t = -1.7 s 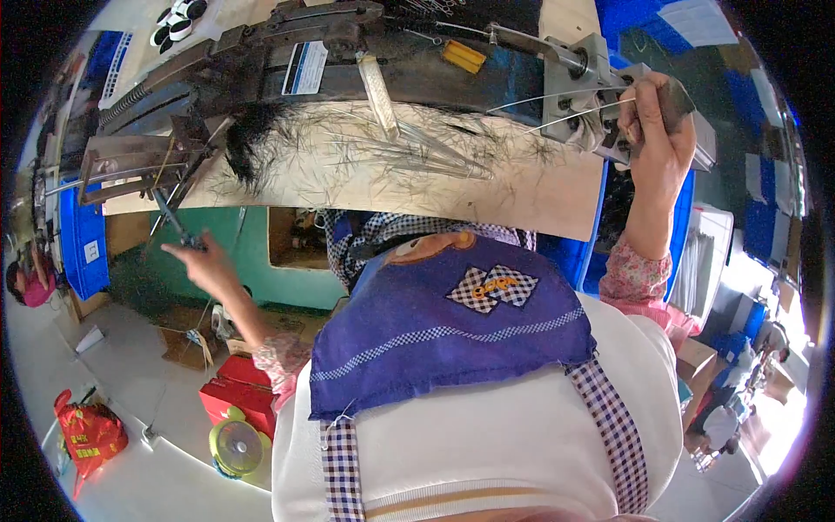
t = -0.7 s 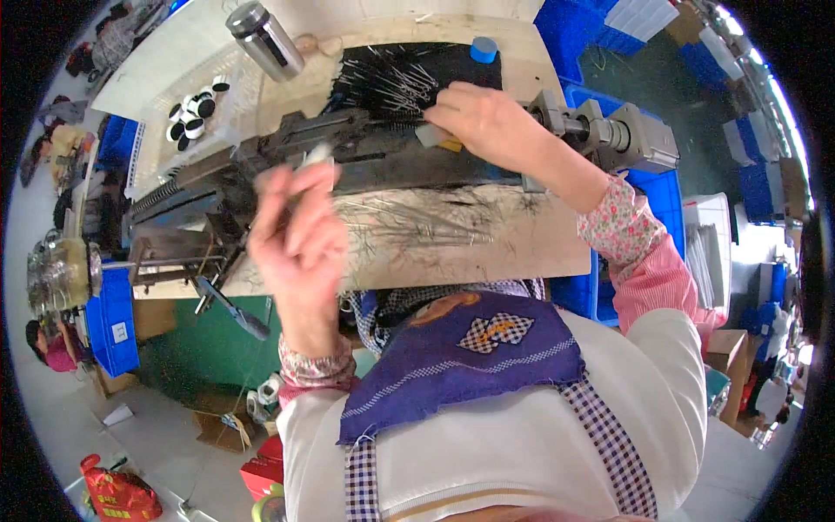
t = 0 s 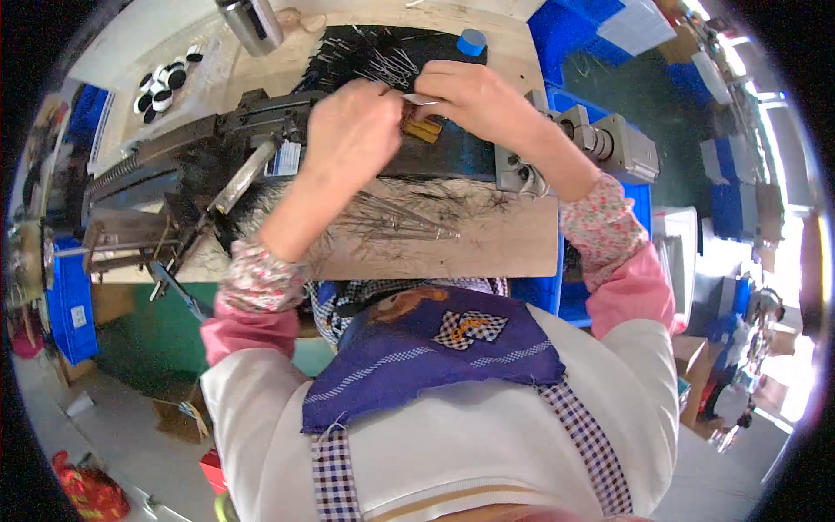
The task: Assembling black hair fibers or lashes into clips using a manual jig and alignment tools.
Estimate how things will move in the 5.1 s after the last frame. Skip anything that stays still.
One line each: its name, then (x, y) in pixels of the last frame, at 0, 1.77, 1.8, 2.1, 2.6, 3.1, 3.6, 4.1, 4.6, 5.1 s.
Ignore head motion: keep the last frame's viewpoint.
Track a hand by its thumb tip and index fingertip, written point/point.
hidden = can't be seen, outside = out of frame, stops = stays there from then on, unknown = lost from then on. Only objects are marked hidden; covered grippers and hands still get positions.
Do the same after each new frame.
small yellow slotted tray: (421, 129) (481, 193) (481, 195) (487, 134) (385, 101) (370, 107) stops
flat gray metal comb plate: (424, 100) (503, 176) (504, 179) (520, 127) (402, 66) (388, 74) (373, 100) (371, 92) (372, 93) (374, 83)
U-shaped wire brush stem: (401, 98) (356, 103) stops
tuft of black fibers: hidden (442, 126) (458, 115) (378, 103) (371, 94) (373, 106) stops
left hand: (386, 113)/(393, 103) (396, 133)/(403, 155) (454, 124)/(455, 154) (380, 105)/(396, 121) (373, 104)/(393, 118) (307, 113)/(384, 94) (311, 121)/(379, 101) (310, 109)/(380, 91) (303, 114)/(370, 99) (305, 128)/(362, 117)
right hand: (420, 115)/(420, 95) (480, 183)/(496, 175) (481, 184)/(497, 176) (505, 123)/(503, 114) (390, 87)/(379, 83) (406, 101)/(383, 84) (393, 99)/(384, 92) (392, 99)/(380, 90) (390, 91)/(381, 86) (397, 93)/(405, 82)

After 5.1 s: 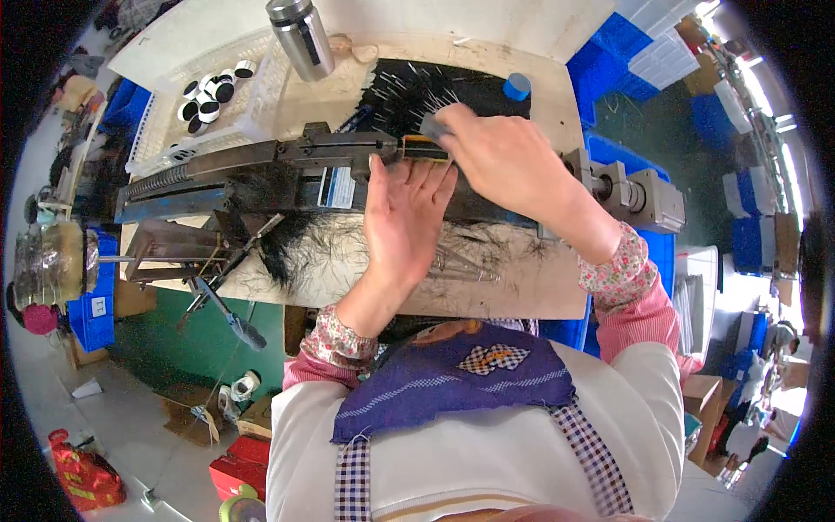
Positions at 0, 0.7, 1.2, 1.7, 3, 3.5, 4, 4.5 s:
small yellow slotted tray: (424, 147) (466, 176) (465, 187) (465, 187) (465, 187) (465, 187) (465, 187) (481, 217)
flat gray metal comb plate: (434, 128) (476, 248) (495, 264) (576, 216) hidden (440, 146) (418, 139) (443, 195)
blue-handled lever: (245, 331) (245, 331) (202, 333) (245, 330) stops
whitish clamp lever handle: (402, 211) (402, 211) (402, 211) (402, 211) (402, 211) (402, 211) (341, 192) (390, 211)
U-shaped wire brush stem: (421, 150) (421, 150) (421, 150) (421, 150) (450, 92) hidden hidden hidden
U-shaped wire brush stem: hidden hidden (461, 255) (534, 237) (507, 194) (428, 148) (409, 143) (441, 153)
left hand: (365, 163)/(420, 159) (448, 171)/(458, 170) (211, 328)/(168, 330) (402, 286)/(339, 225) (489, 206)/(482, 208) (396, 158)/(399, 147) (304, 153)/(350, 164) (340, 225)/(348, 241)
right hand: (457, 141)/(464, 130) (495, 270)/(488, 254) (484, 277)/(485, 264) (542, 214)/(545, 202) (470, 93)/(470, 87) (441, 151)/(435, 136) (413, 146)/(411, 135) (451, 188)/(437, 174)

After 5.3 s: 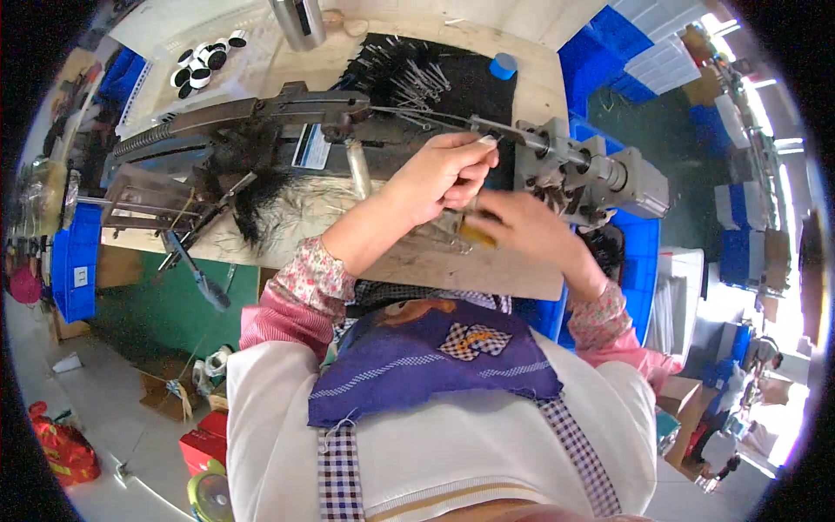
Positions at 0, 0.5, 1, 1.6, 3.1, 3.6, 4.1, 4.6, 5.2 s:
small yellow slotted tray: (478, 231) (449, 85) (422, 115) (410, 116) (409, 112) (408, 120) (434, 160) stops
flat gray metal comb plate: hidden hidden (443, 80) (426, 94) (424, 76) (443, 178) (452, 241) (476, 238) hidden
blue-handled lever: (211, 291) (211, 291) (211, 291) (211, 291) (211, 291) (211, 291) (211, 291) (170, 295) (208, 295)
U-shaped wire brush stem: hidden hidden hidden hidden hidden hidden hidden (428, 224) (345, 251)
tuft of black fibers: (496, 136) (409, 108) stops
left hand: (490, 144)/(490, 164) (407, 113)/(421, 128) (413, 114)/(440, 124) (351, 114)/(418, 108) (345, 113)/(403, 111) (366, 104)/(405, 110) (379, 225)/(396, 190) (189, 295)/(155, 298) (334, 192)/(355, 195)
right hand: (472, 223)/(484, 211) (465, 83)/(449, 64) (430, 98)/(416, 91) (441, 96)/(432, 87) (437, 84)/(442, 68) (433, 113)/(432, 97) (457, 250)/(457, 234) (469, 242)/(472, 231) (508, 119)/(514, 109)

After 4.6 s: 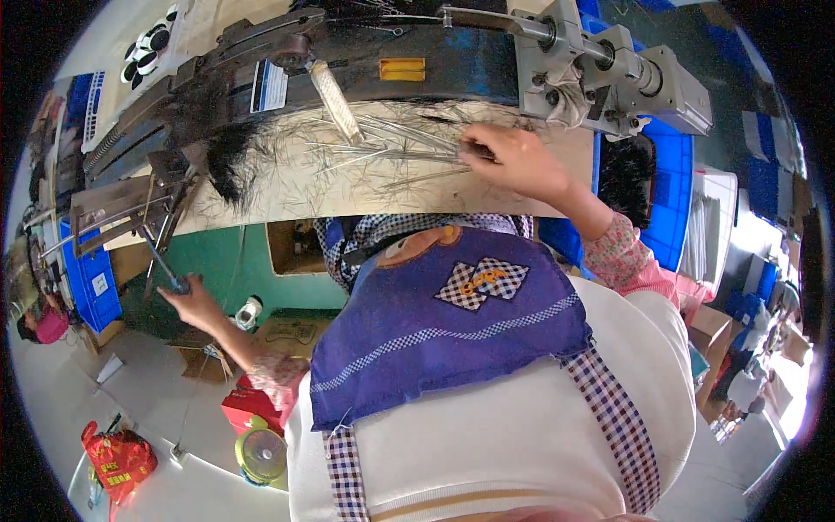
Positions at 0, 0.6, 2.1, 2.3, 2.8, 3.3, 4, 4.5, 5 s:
small yellow slotted tray: (402, 69) (402, 69) (402, 69) (402, 69) (402, 69) (413, 68) (518, 102) outside (374, 14)
flat gray metal comb plate: (478, 151) hidden (361, 1) (342, 10) (336, 27) (424, 58) (556, 93) (475, 17) outside
blue-handled lever: (175, 279) (196, 275) stops
whitish clamp lever handle: (335, 103) (335, 103) (335, 103) (330, 104) (313, 108) (294, 102) stops
U-shaped wire brush stem: (420, 141) (305, 201) (332, 3) (341, 6) (363, 14) (384, 22) stops
tuft of black fibers: hidden hidden hidden hidden hidden (191, 164) (423, 42) (343, 17) (349, 11)
left hand: (191, 273)/(161, 288) (267, 143)/(297, 136) (323, 25)/(323, 10) (255, 70)/(251, 47) (351, 103)/(334, 92) (193, 165)/(216, 160) (423, 50)/(431, 79) (350, 25)/(371, 39) (356, 21)/(392, 34)
right hand: (469, 157)/(472, 144) outside (366, 9)/outside (332, 24)/(328, 11) (331, 44)/(330, 34) (429, 64)/(425, 47) (522, 90)/(535, 90) outside outside

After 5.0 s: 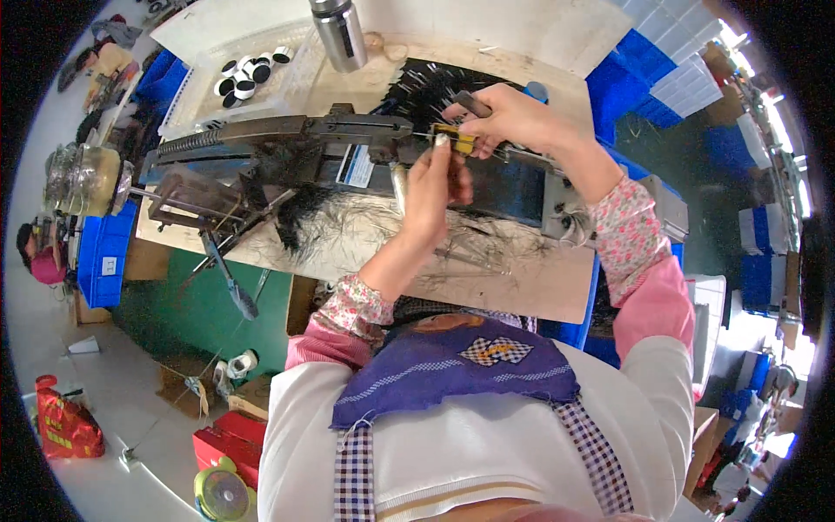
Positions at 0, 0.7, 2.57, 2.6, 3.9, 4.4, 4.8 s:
small yellow slotted tray: (453, 138) (440, 143) (437, 141) (437, 141) hidden (476, 188) (476, 188)
flat gray metal comb plate: (472, 104) (464, 129) (453, 132) (453, 131) hidden hidden (557, 216)
blue-handled lever: (241, 298) (241, 298) (241, 298) (241, 298) (241, 298) (241, 298) (189, 312)
left hand: (440, 141)/(461, 158) (385, 142)/(450, 139) (378, 144)/(440, 135) (378, 144)/(440, 135) (391, 129)/(430, 138) (449, 205)/(461, 195) (201, 318)/(167, 318)
right hand: (459, 127)/(452, 124) (474, 133)/(468, 125) (460, 137)/(453, 129) (461, 137)/(453, 130) (454, 144)/(452, 132) (472, 247)/(472, 238) (532, 210)/(540, 194)

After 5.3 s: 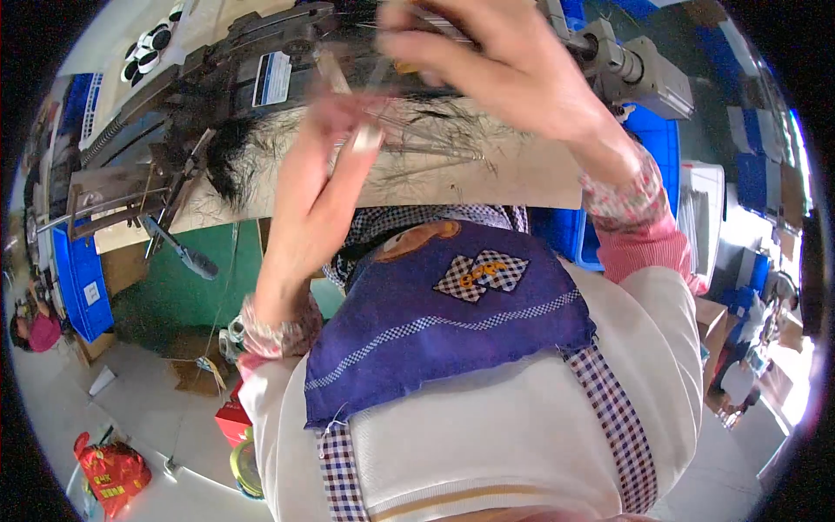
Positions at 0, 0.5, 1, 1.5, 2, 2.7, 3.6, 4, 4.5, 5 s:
small yellow slotted tray: (406, 67) (406, 67) (406, 67) (406, 67) (406, 67) (422, 60) (499, 37) (368, 15) (359, 17) (353, 19)
flat gray metal comb plate: (476, 45) (418, 21) (410, 17) (401, 13) (345, 24) hidden hidden hidden hidden (358, 10)
whitish clamp lever handle: (331, 73) (331, 73) (331, 73) (331, 73) (226, 100) (316, 83) (316, 83) (316, 83) hidden hidden
U-shaped wire brush stem: (376, 72) (355, 38) (400, 83) (378, 13) (385, 15) (395, 18) stops
tuft of black fibers: hidden hidden hidden hidden hidden (192, 151) (375, 12) (361, 11) (358, 21) (358, 21)
left hand: (353, 137)/(319, 82) (380, 66)/(405, 87) (373, 103)/(387, 103) (353, 25)/(353, 21) (234, 80)/(265, 71) (197, 156)/(222, 154) (382, 14)/(400, 29) (361, 18)/(386, 34) (288, 23)/(372, 2) (298, 39)/(369, 15)
right hand: (390, 44)/(391, 27) (440, 21)/(420, 12) outside (399, 23)/(390, 9) (359, 24)/(351, 17) (431, 53)/(437, 43) (517, 23)/(515, 16) (392, 9)/(373, 3) outside (383, 6)/(377, 2)

